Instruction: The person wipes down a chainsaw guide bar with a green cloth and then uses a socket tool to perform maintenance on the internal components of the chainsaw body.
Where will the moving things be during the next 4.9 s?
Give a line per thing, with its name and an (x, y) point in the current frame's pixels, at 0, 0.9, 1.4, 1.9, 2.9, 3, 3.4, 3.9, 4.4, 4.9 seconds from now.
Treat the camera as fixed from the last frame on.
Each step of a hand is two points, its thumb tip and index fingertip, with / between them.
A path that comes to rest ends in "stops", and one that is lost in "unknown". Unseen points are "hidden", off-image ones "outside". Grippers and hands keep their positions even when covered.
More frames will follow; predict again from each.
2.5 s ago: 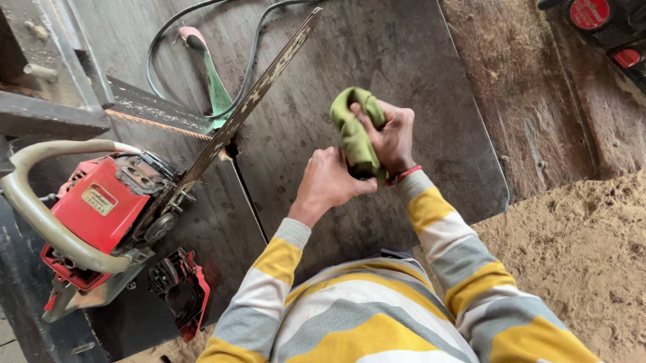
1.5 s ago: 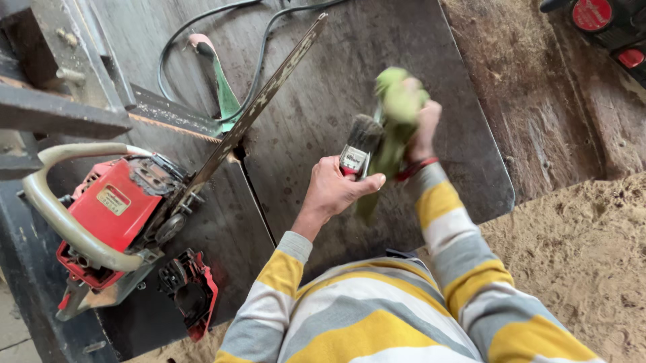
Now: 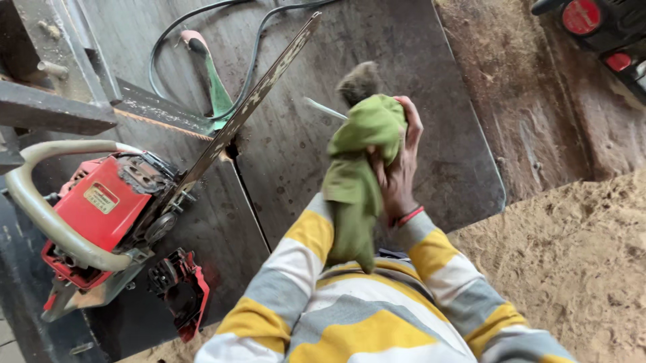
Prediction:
green cloth: (361, 161) (394, 146) (274, 119) (256, 190) (330, 152) (331, 152) (319, 156) (363, 132) (334, 132) (279, 201)
red-handled paintbrush: (357, 93) (356, 116) (381, 98) stops
red chainsaw body: (99, 212) (99, 212) (99, 212) (111, 207) (130, 203) stops
worn metal guide bar: (247, 106) (247, 106) (247, 106) (275, 120) (321, 128) (326, 123) (313, 130) (314, 136) (317, 133) (318, 127)
left hand: (356, 119)/(378, 118) (357, 127)/(343, 119) (112, 209)/(42, 199) (116, 208)/(32, 186) (229, 213)/(234, 210) (218, 212)/(232, 212) (236, 208)/(251, 198) (263, 215)/(245, 197) (264, 223)/(247, 208) (255, 231)/(233, 205)
right hand: (374, 143)/(386, 124) (403, 134)/(417, 123) (277, 108)/(278, 84) (267, 174)/(256, 150) (328, 132)/(315, 126) (329, 132)/(317, 123) (331, 148)/(305, 129) (375, 107)/(371, 79) (344, 112)/(345, 99) (285, 190)/(277, 179)

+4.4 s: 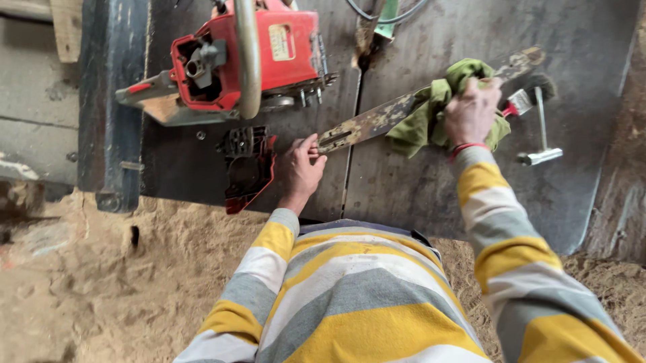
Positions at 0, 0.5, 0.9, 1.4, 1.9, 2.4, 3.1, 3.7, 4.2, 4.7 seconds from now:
green cloth: (436, 111) (354, 144) (323, 179) (342, 160) (345, 162) (388, 137) (430, 118) (465, 87) (471, 86) (367, 141)
worn metal guide bar: (419, 103) (427, 98) (427, 100) (434, 96) (433, 98) (473, 79) (423, 114) (428, 102) (438, 103) (414, 114)
left hand: (324, 157)/(317, 135) (314, 160)/(309, 125) (307, 158)/(294, 121) (314, 162)/(317, 130) (319, 159)/(321, 128) (344, 149)/(340, 117) (347, 159)/(343, 131) (347, 158)/(339, 128) (349, 160)/(341, 130) (296, 168)/(288, 151)
right hand: (460, 98)/(469, 86) (366, 138)/(365, 123) (330, 165)/(327, 150) (345, 153)/(340, 135) (351, 151)/(342, 128) (407, 125)/(399, 106) (456, 108)/(453, 94) (499, 95)/(491, 86) (472, 105)/(468, 96) (357, 160)/(353, 142)

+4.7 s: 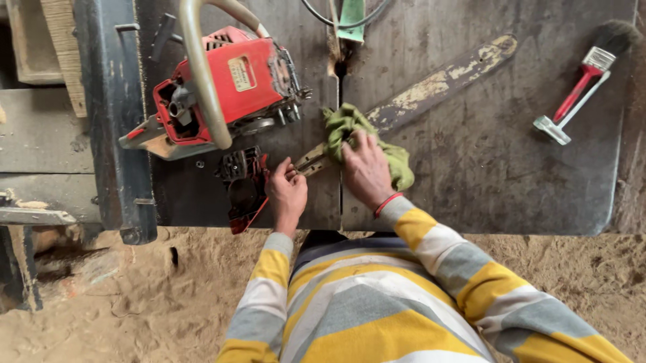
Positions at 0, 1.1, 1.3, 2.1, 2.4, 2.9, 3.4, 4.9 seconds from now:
green cloth: (358, 139) (426, 94) (412, 106) (526, 71) (492, 71) (450, 43) (365, 132) (355, 172)
worn metal guide bar: (406, 103) (463, 46) (454, 56) (438, 51) (417, 50) (409, 61) (415, 53) (429, 46)
left hand: (297, 173)/(288, 158) (355, 151)/(340, 120) (375, 152)/(345, 118) (353, 132)/(351, 126) (360, 127)/(347, 109) (338, 152)/(327, 142) (329, 154)/(327, 138) (321, 153)/(321, 127)
right hand: (350, 160)/(344, 141) (461, 81)/(454, 76) (448, 88)/(439, 79) (587, 63)/(579, 45) (547, 63)/(547, 45) (456, 34)/(460, 30) (361, 138)/(357, 128) (344, 147)/(338, 136)

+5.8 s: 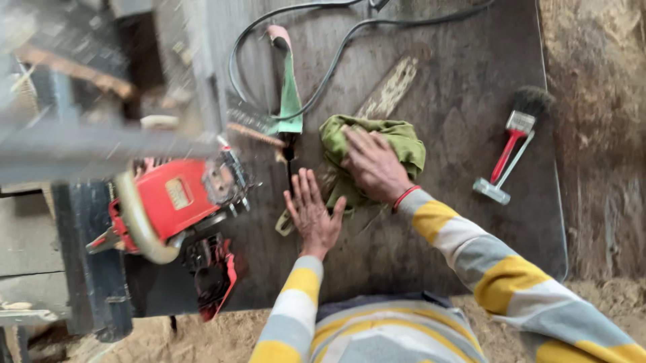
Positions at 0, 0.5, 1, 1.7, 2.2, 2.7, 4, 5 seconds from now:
green cloth: (371, 153) (404, 94) (374, 195) (446, 116) (386, 186) (365, 248) (332, 261) (312, 282)
worn metal guide bar: (368, 113) (345, 138) (357, 165) (356, 167) (361, 160) (374, 139) (461, 93) (461, 93)
left hand: (345, 197)/(308, 169) (334, 198)/(299, 171) (309, 243)/(278, 221) (313, 253)/(281, 225) (276, 250)/(261, 238) (301, 229)/(302, 222) (277, 221)/(267, 210) (311, 211)/(335, 192)
right hand: (350, 161)/(347, 139) (412, 68)/(417, 48) (358, 204)/(353, 194) (440, 122)/(430, 113) (349, 198)/(343, 187) (388, 224)/(385, 219) (317, 290)/(301, 266) (321, 259)/(318, 237)

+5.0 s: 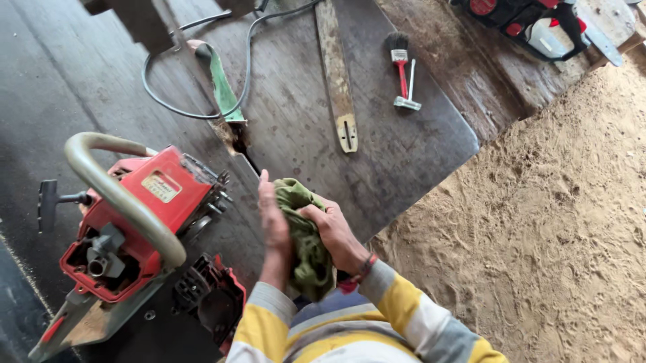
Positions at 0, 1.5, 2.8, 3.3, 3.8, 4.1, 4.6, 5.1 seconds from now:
green cloth: (306, 237) (286, 179) (265, 182) (99, 170) (287, 181) (297, 183) stops
red chainsaw body: (141, 217) (141, 217) (141, 217) (86, 256) (111, 230) (108, 229) (133, 224) (132, 215)
red and black side cover: (210, 300) (210, 300) (210, 300) (210, 300) (210, 300) (210, 300) (217, 295) (379, 113)
left hand: (270, 186)/(279, 170) (283, 175)/(295, 165) (227, 255)/(244, 238) (144, 208)/(46, 189) (142, 225)/(62, 219) (133, 228)/(50, 223) (163, 223)/(86, 218) (140, 217)/(95, 216)
right hand: (302, 209)/(288, 199) (297, 194)/(299, 164) (286, 191)/(289, 175) (141, 202)/(124, 162) (293, 198)/(300, 163) (240, 255)/(227, 239) (233, 295)/(223, 250) (381, 123)/(393, 127)

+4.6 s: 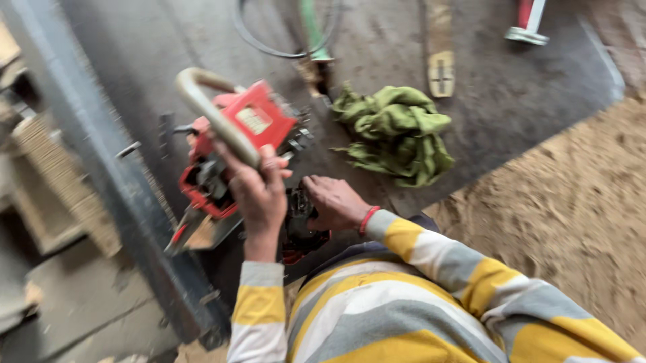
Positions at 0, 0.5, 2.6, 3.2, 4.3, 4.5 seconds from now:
red chainsaw body: (240, 143) (227, 144) hidden (274, 126) (266, 112) (261, 113)
metal T-shaped socket wrench: (532, 24) (532, 24) (305, 72) (326, 61) (292, 207) (302, 196)
red and black side cover: (303, 220) (490, 67) (445, 20) stops
left hand: (266, 147)/(208, 130) (247, 138)/(213, 130) unknown
right hand: (309, 225)/(306, 184) (495, 76)/(508, 82) (298, 98)/(295, 89) (328, 66)/(316, 57) (292, 221)/(287, 220) (302, 206)/(297, 207)

